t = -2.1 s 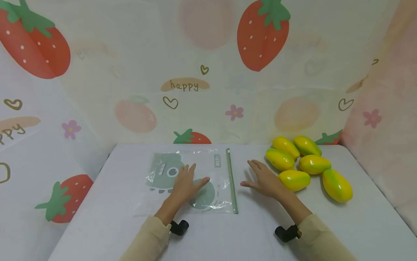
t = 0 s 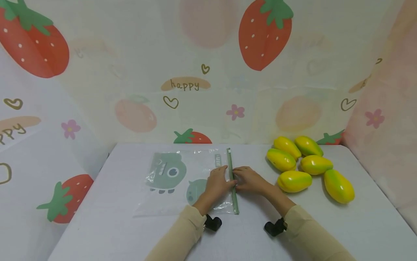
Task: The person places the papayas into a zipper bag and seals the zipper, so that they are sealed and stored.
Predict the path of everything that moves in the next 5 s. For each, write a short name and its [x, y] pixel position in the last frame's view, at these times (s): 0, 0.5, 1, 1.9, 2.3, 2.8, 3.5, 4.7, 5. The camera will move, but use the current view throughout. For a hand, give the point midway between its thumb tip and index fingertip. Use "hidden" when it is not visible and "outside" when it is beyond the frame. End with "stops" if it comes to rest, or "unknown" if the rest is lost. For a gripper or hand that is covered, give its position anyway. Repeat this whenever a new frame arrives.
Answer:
left hand: [227, 170] [226, 171] [224, 171] [225, 176] [225, 176] [223, 180] stops

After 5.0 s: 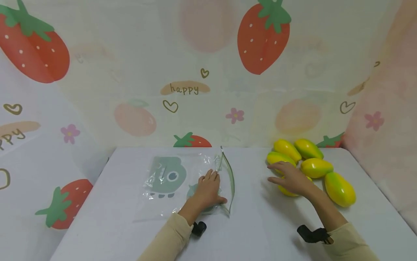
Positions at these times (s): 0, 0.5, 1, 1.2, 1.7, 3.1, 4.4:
yellow-green papaya: [294, 186] [294, 186] [294, 186] [293, 185] [292, 184] [284, 181] [252, 173]
right hand: [261, 170] [278, 171] [280, 177] [280, 179] [282, 179] [274, 174] [247, 163]

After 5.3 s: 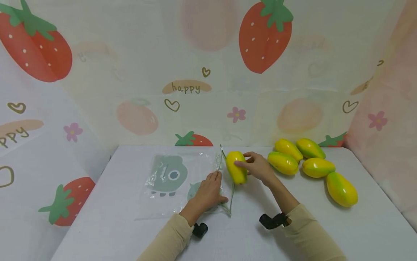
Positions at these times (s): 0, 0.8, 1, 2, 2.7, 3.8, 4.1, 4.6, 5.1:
yellow-green papaya: [237, 167] [231, 169] [233, 170] [229, 172] [228, 172] [229, 169] [227, 167] [222, 168] [223, 165]
left hand: [221, 182] [221, 182] [220, 182] [220, 174] [217, 178] [219, 173] [222, 174] [224, 176] [222, 178]
right hand: [235, 157] [231, 159] [232, 160] [227, 161] [226, 162] [228, 166] [226, 164] stops

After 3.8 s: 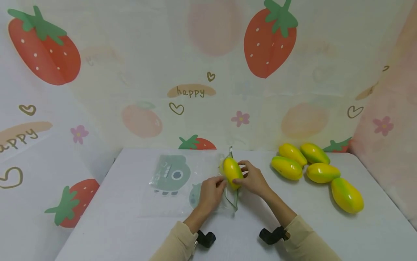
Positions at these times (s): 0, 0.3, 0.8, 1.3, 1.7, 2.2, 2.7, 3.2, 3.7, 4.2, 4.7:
yellow-green papaya: [233, 173] [230, 170] [226, 171] [227, 168] [228, 165] [226, 166] [219, 167] stops
left hand: [222, 177] [225, 178] [227, 180] [226, 181] [228, 184] [229, 185] [229, 184] [229, 183] [229, 181] [228, 179] [226, 177]
right hand: [231, 169] [229, 167] [228, 167] [229, 165] [230, 162] [230, 166] [232, 164] [247, 159] [264, 153] [272, 158] [273, 161]

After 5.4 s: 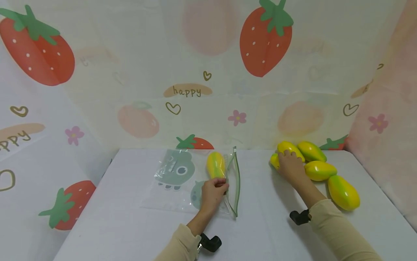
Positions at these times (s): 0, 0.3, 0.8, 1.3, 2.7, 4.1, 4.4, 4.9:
yellow-green papaya: [285, 165] [284, 166] [281, 164] [278, 166] [262, 172] [239, 177] [235, 172] [234, 173]
right hand: [273, 160] [273, 159] [271, 161] [269, 163] [256, 166] [232, 167] [231, 164] [233, 167]

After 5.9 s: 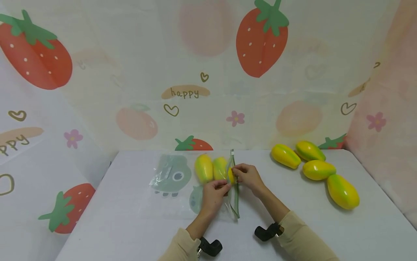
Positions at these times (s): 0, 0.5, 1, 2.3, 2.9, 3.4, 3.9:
right hand: [229, 167] [230, 168] [240, 161] [271, 149] stops

